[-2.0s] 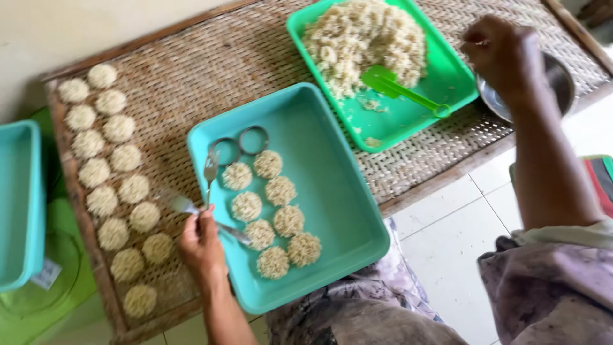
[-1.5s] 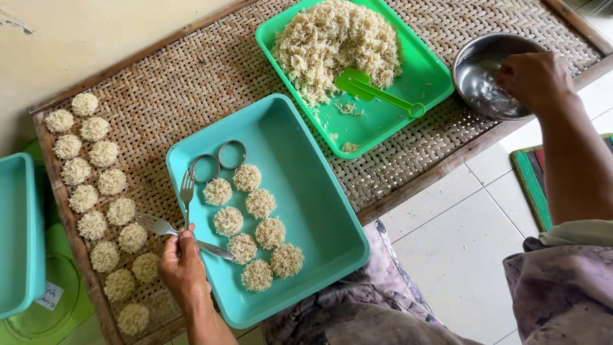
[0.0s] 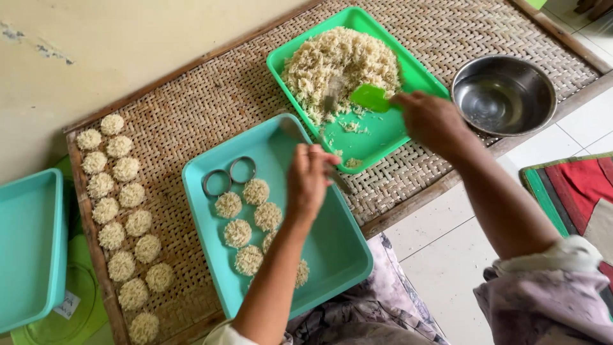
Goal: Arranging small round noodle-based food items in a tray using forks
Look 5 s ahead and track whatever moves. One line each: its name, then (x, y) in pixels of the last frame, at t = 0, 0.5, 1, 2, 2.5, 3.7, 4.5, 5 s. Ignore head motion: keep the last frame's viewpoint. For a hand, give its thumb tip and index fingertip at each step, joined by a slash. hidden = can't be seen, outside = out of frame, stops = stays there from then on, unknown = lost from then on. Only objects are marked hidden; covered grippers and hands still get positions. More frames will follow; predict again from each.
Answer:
green plastic spatula: (388, 102) (417, 89) (404, 80) (360, 60) (394, 83) (345, 103) stops
metal fork: (323, 129) (402, 115) (404, 110) (332, 95) (194, 173) (299, 120) (296, 112) (314, 116)
metal fork: (314, 153) (388, 134) (385, 127) (337, 131) (212, 202) (294, 120) (288, 122) (304, 126)
left hand: (317, 146)/(325, 155) (392, 126)/(388, 134) (392, 124)/(390, 130) (326, 119)/(348, 129) (204, 198)/(223, 193) (292, 130)/(293, 134) (288, 121)/(291, 125) (308, 126)/(309, 133)
right hand: (405, 113)/(395, 106) (425, 102)/(420, 101) (400, 81)/(406, 71) (376, 77)/(378, 79) (409, 95)/(410, 86) (356, 111)/(347, 102) (359, 111)/(352, 100) (362, 109)/(354, 96)

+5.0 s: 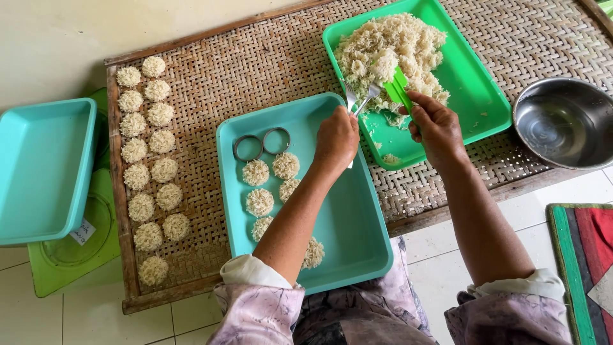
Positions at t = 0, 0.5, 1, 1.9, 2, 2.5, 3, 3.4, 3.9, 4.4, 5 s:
green plastic spatula: (403, 98) (413, 101) (420, 105) (388, 107) (352, 112) (265, 136) (248, 132) (231, 137) (254, 138) (248, 135) (246, 155)
metal fork: (362, 106) (346, 113) (337, 108) (239, 125) (220, 130) (208, 151) (200, 156) (180, 165) (209, 174) (209, 176) (195, 169)
metal fork: (350, 115) (337, 118) (326, 119) (229, 138) (209, 144) (201, 166) (192, 174) (175, 184) (200, 186) (200, 186) (186, 186)
small clump of noodle mixture: (384, 65) (389, 73) (394, 80) (351, 82) (314, 90) (232, 132) (216, 151) (216, 151) (228, 145) (236, 145) (242, 144)
left hand: (354, 115)/(352, 123) (339, 118)/(338, 124) (328, 115)/(329, 124) (228, 137)/(237, 141) (210, 143)/(220, 148) (196, 163)/(207, 163) (187, 174)/(195, 171) (169, 186)/(179, 183) (196, 190)/(201, 188) (196, 188)/(203, 188) (182, 186)/(190, 187)
right hand: (416, 109)/(410, 94) (425, 110)/(420, 96) (433, 119)/(429, 103) (403, 118)/(394, 100) (369, 123)/(357, 106) (281, 139)/(269, 130) (268, 135)/(252, 129) (256, 138)/(238, 140) (278, 140)/(265, 141) (269, 136)/(255, 132) (264, 154)/(255, 148)

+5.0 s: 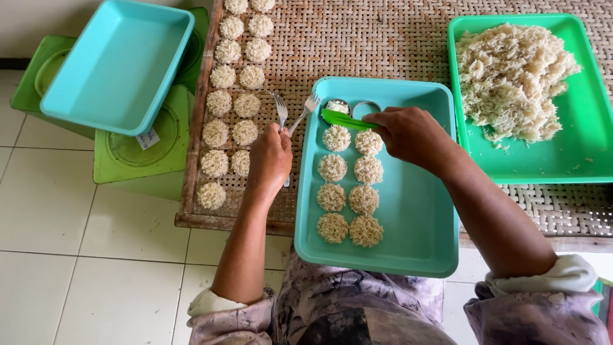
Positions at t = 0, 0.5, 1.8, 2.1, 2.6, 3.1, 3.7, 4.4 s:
green plastic spatula: (356, 124) (376, 119) (562, 127) (572, 86) (603, 168) (569, 120) (556, 110) (546, 155)
metal fork: (298, 121) (309, 131) (475, 106) (474, 109) (470, 110) (472, 112) (462, 112) (461, 115)
metal fork: (284, 134) (294, 139) (461, 108) (462, 110) (455, 111) (455, 115) (447, 116) (447, 120)
left hand: (282, 134)/(285, 137) (296, 143)/(294, 145) (465, 108)/(454, 114) (464, 111)/(453, 118) (459, 112)/(449, 118) (460, 115)/(450, 120) (452, 115)/(442, 122) (451, 118)/(441, 125)
right hand: (378, 128)/(366, 120) (395, 129)/(384, 118) (597, 140)/(581, 128) (597, 95)/(587, 85) outside (585, 129)/(576, 121) (578, 121)/(563, 106) (572, 172)/(559, 155)

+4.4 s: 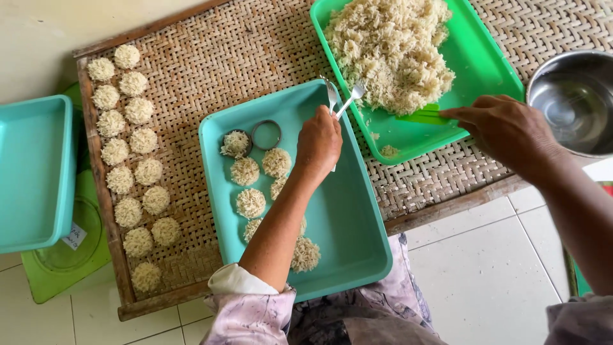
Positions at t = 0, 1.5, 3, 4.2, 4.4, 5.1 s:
green plastic spatula: (436, 116) (473, 71) (436, 78) (285, 123) (293, 120) (419, 101)
metal fork: (343, 108) (350, 93) (340, 96) (244, 155) (247, 155) (245, 117)
metal fork: (332, 117) (339, 98) (327, 109) (235, 159) (237, 159) (244, 150)
small clump of noodle mixture: hidden hidden (408, 57) (248, 138) (255, 141) (255, 141)
left hand: (334, 115)/(330, 123) (341, 98)/(338, 107) (331, 107)/(330, 115) (232, 168)/(236, 167) (234, 167)/(238, 168) (243, 145)/(246, 136)
right hand: (462, 125)/(447, 111) (493, 73)/(485, 59) (448, 93)/(443, 75) (306, 120)/(302, 114) (315, 112)/(315, 108) (275, 187)/(269, 172)

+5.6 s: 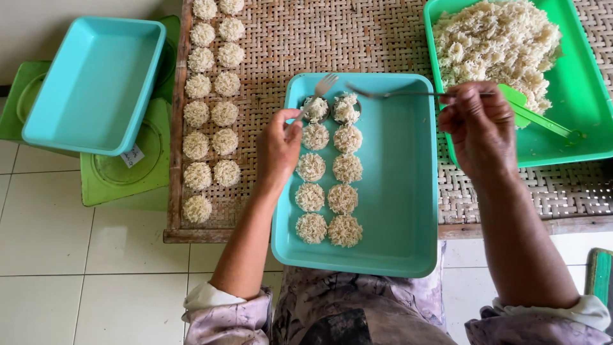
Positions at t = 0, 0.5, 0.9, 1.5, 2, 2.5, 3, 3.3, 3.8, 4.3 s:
metal fork: (306, 108) (305, 116) (308, 120) (316, 126) (323, 122) (303, 129) (315, 123) (309, 119) (305, 128) (315, 122)
metal fork: (414, 94) (402, 100) (384, 96) (389, 99) (388, 98) (374, 93) (388, 94) (388, 96) (383, 95) (375, 92)
left hand: (298, 123)/(298, 114) (301, 123)/(302, 117) (300, 128)/(302, 120) (305, 139)/(309, 132) (313, 135)/(317, 127) (296, 139)/(299, 131) (306, 133)/(309, 125) (299, 130)/(301, 121) (300, 139)/(299, 127) (309, 132)/(309, 124)
right hand: (472, 89)/(463, 92) (416, 100)/(409, 98) (403, 95)/(394, 97) (408, 100)/(397, 101) (411, 95)/(398, 98) (403, 84)/(391, 88) (422, 82)/(409, 89) (421, 83)/(409, 86) (418, 75)/(414, 80) (398, 80)/(392, 80)

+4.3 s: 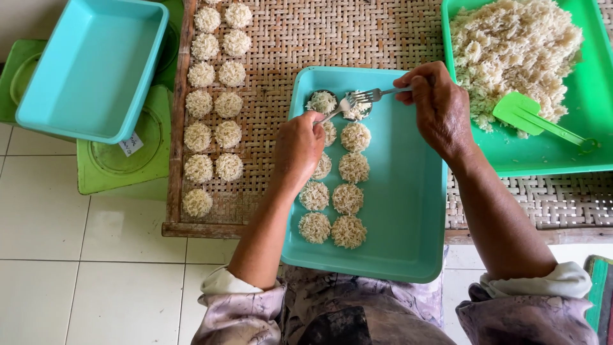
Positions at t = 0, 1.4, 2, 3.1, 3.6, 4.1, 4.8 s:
metal fork: (326, 118) (322, 112) (302, 118) (320, 111) (327, 120) (323, 118) (307, 120)
metal fork: (393, 91) (394, 90) (382, 92) (386, 103) (401, 94) (390, 102) (403, 96)
left hand: (319, 129)/(320, 120) (312, 126)/(316, 115) (293, 129)/(299, 118) (310, 124)/(313, 113) (317, 131)/(320, 123) (314, 127)/(319, 121) (295, 130)/(298, 126)
right hand: (419, 79)/(412, 79) (418, 85)/(409, 90) (404, 80)/(395, 88) (404, 91)/(397, 98) (441, 72)/(425, 81) (415, 90)/(406, 100) (448, 84)/(435, 89)

